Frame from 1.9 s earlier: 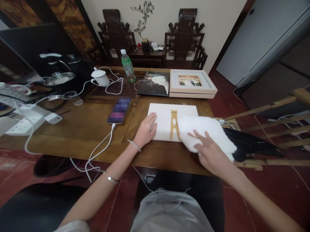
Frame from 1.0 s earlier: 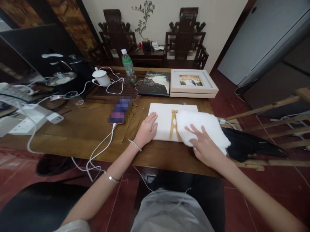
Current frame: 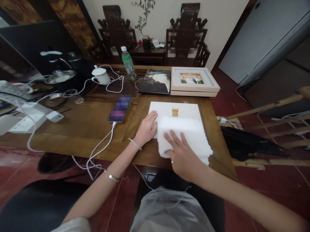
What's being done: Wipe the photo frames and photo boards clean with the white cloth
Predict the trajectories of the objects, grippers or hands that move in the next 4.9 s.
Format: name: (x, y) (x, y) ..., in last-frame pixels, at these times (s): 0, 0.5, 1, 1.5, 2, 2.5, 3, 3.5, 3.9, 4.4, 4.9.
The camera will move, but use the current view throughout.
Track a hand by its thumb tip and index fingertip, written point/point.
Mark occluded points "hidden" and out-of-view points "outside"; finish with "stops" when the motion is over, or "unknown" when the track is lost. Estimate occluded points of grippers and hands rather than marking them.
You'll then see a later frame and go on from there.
white folded cloth: (183, 139) (181, 107) (181, 139) (176, 108) (181, 129) (165, 103) (202, 118) (190, 119) (181, 119) (183, 117) (181, 124)
right hand: (172, 156)/(166, 153) (168, 112)/(166, 109) (163, 154)/(163, 153) (160, 115)/(159, 112) (170, 143)/(164, 144) (153, 104)/(153, 108) (194, 123)/(191, 127) unknown

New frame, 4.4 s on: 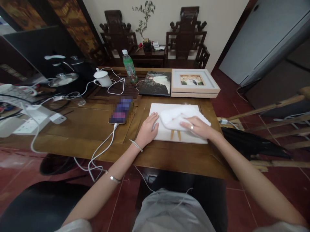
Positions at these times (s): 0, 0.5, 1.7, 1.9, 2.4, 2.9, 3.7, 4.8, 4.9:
white folded cloth: (183, 118) (181, 125) (182, 132) (190, 113) (194, 132) (192, 109) (194, 108) (186, 113) (185, 125)
left hand: (157, 124)/(161, 117) (157, 124)/(161, 117) (157, 125)/(160, 116) (158, 123)/(162, 115) (161, 122)/(163, 113) (162, 118)/(163, 110) (162, 120)/(163, 112) stops
right hand: (180, 123)/(178, 129) (168, 139)/(164, 138) (187, 151)/(175, 151) (189, 126)/(178, 122) (187, 144)/(178, 141) (190, 121)/(177, 113) (191, 118)/(180, 112) (177, 124)/(169, 120) (176, 135)/(168, 131)

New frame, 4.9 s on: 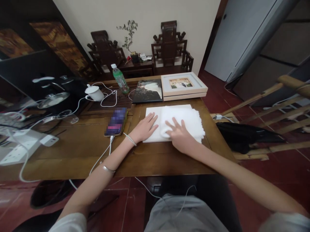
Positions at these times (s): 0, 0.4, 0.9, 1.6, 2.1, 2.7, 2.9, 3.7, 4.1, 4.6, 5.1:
white folded cloth: (182, 126) (180, 119) (182, 136) (166, 122) (176, 113) (192, 105) (201, 124) (193, 113) (201, 131) (192, 110) (200, 129)
left hand: (158, 126)/(158, 116) (158, 125)/(158, 117) (155, 125)/(156, 116) (148, 112)/(148, 108) (158, 125)/(157, 116) stops
right hand: (175, 137)/(167, 134) (180, 130)/(168, 130) (172, 150)/(165, 148) (162, 135)/(154, 136) (171, 121)/(163, 121) (188, 112)/(180, 112) (204, 137)/(193, 137) (195, 125)/(184, 123) (205, 146)/(193, 146) (193, 121)/(183, 120) (206, 141)/(194, 143)

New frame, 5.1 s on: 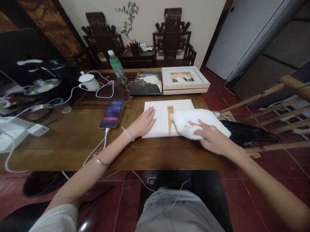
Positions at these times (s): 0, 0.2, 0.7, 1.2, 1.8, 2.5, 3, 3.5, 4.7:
white folded cloth: (199, 125) (192, 106) (201, 129) (191, 104) (204, 133) (189, 113) (180, 111) (180, 127) (180, 121)
right hand: (204, 138)/(193, 139) (192, 114)/(185, 116) (206, 143)/(194, 144) (191, 113)/(184, 114) (208, 149)/(194, 150) (184, 125)/(172, 122) (179, 122)/(167, 122) (174, 141)/(165, 139) (176, 132)/(166, 131)

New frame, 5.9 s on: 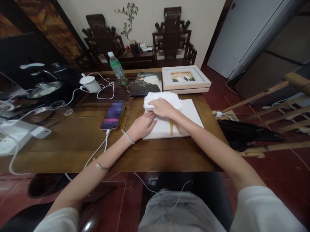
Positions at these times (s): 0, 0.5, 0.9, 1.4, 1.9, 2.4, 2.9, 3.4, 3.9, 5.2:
white folded cloth: (162, 102) (199, 108) (204, 126) (195, 103) (201, 121) (192, 99) (208, 129) (187, 108) (185, 126) (175, 110)
right hand: (157, 108)/(153, 110) (200, 118)/(192, 120) (212, 139)/(203, 144) (196, 114)/(187, 114) (209, 127)/(205, 131) (195, 105)/(192, 106) (217, 142)/(210, 147) (181, 118)/(172, 114) (182, 140)/(170, 141) (166, 122)/(159, 119)

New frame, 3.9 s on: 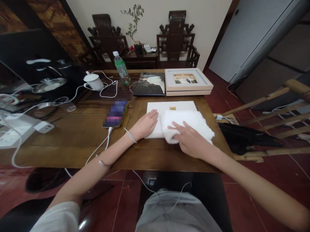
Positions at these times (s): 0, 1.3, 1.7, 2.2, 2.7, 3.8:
white folded cloth: (186, 127) (177, 111) (183, 137) (170, 114) (184, 121) (207, 125)
left hand: (157, 120)/(159, 114) (155, 121)/(158, 114) (153, 121)/(156, 113) (148, 106)/(151, 103) (157, 120)/(159, 116) (159, 123)/(157, 114)
right hand: (183, 141)/(171, 141) (167, 122)/(161, 119) (178, 153)/(168, 153) (163, 127)/(156, 124) (181, 131)/(172, 133) (211, 141)/(198, 141)

